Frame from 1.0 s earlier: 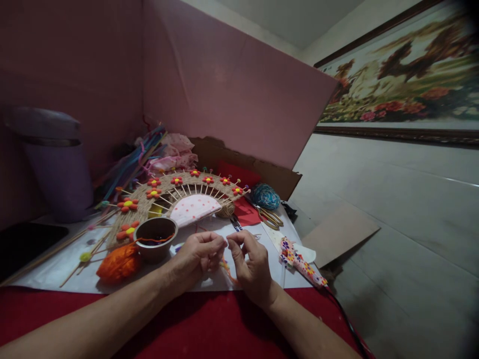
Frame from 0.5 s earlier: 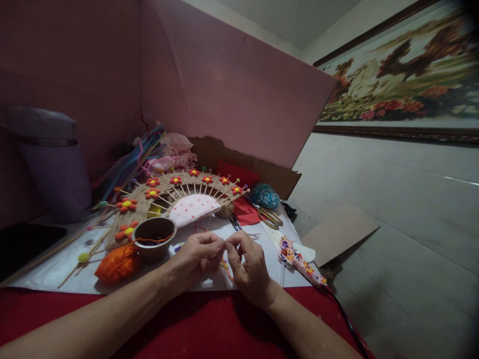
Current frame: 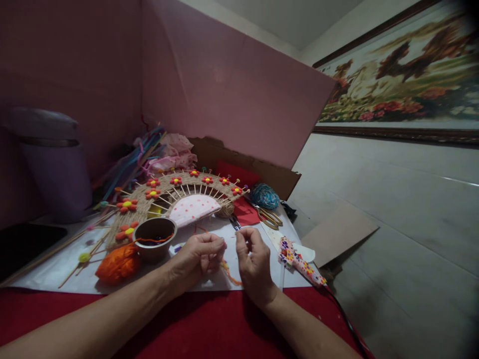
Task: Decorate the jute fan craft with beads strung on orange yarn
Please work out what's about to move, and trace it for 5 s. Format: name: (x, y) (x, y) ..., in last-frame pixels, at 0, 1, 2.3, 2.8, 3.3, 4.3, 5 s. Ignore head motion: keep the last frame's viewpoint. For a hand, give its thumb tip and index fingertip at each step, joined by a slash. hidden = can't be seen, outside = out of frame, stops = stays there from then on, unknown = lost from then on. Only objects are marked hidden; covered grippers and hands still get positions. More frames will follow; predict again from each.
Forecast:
right hand: (239, 236)/(235, 239) (231, 241)/(225, 243) (230, 239)/(228, 240) (226, 241)/(229, 247) (237, 231)/(237, 242) (229, 239)/(232, 245) (227, 244)/(225, 247)

